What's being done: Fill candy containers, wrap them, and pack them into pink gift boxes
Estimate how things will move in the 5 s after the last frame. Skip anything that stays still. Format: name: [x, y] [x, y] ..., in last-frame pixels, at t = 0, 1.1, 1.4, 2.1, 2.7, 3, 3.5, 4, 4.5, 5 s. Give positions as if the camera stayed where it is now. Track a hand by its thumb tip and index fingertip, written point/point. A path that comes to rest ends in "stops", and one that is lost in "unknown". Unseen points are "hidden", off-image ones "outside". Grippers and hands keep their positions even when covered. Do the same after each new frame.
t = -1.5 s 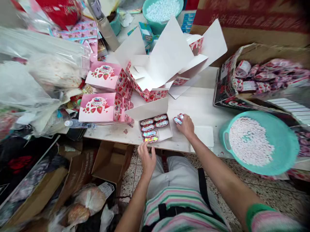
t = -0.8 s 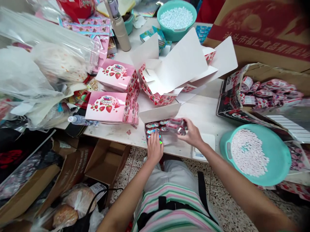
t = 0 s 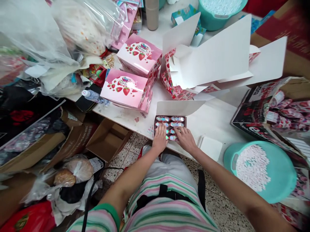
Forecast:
pink strawberry gift box: [170, 128] [170, 128] [170, 127] [171, 128] [167, 130] [168, 131] [166, 139] [168, 138] [168, 140] [167, 142]
left hand: [168, 140]/[166, 126] [153, 124]/[156, 118] [157, 122]/[156, 116] [159, 123]/[158, 116] [154, 123]/[158, 122] [156, 126]/[160, 127] [164, 152]/[167, 139] [162, 144]/[165, 137] [159, 147]/[154, 138] [157, 144]/[156, 140]
right hand: [176, 139]/[173, 127] [186, 124]/[185, 120] [182, 126]/[185, 120] [182, 127]/[185, 121] [179, 129]/[181, 122] [184, 129]/[180, 125] [166, 144]/[168, 136] unknown

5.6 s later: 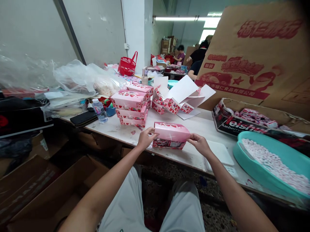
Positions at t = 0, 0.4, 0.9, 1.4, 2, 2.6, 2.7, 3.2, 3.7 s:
left hand: [158, 134]/[157, 133] [158, 136]/[157, 135] [156, 138]/[155, 138] [156, 139]/[155, 140] [173, 147]/[174, 131] [171, 140]/[179, 132] [171, 140]/[180, 133] [176, 149]/[180, 135] [167, 144]/[175, 131]
right hand: [187, 140]/[186, 138] [187, 141]/[186, 139] [187, 141]/[186, 140] [187, 142]/[186, 142] [187, 141]/[185, 140] [188, 138]/[186, 137] [189, 136]/[187, 138] [184, 135]/[186, 132] [181, 142]/[184, 133]

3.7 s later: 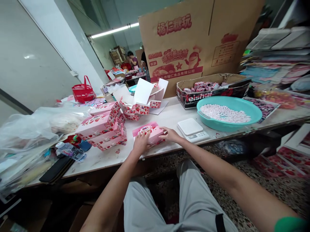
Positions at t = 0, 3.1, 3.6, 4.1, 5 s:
pink strawberry gift box: [149, 135] [153, 141] [142, 206] hidden hidden
left hand: [150, 145]/[150, 131] [144, 139]/[138, 141] [132, 198]/[116, 183] outside unknown

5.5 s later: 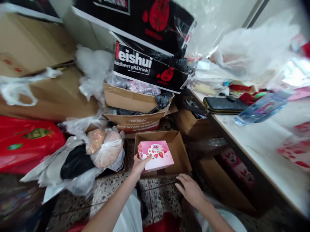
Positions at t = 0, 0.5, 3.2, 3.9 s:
pink strawberry gift box: [155, 156] [166, 153] [177, 169] [177, 169]
pink strawberry gift box: hidden hidden outside [165, 158]
left hand: [152, 156]/[141, 153] [164, 150]/[158, 150] outside [156, 174]/[155, 170]
right hand: [179, 184]/[177, 181] [179, 177]/[177, 167] unknown

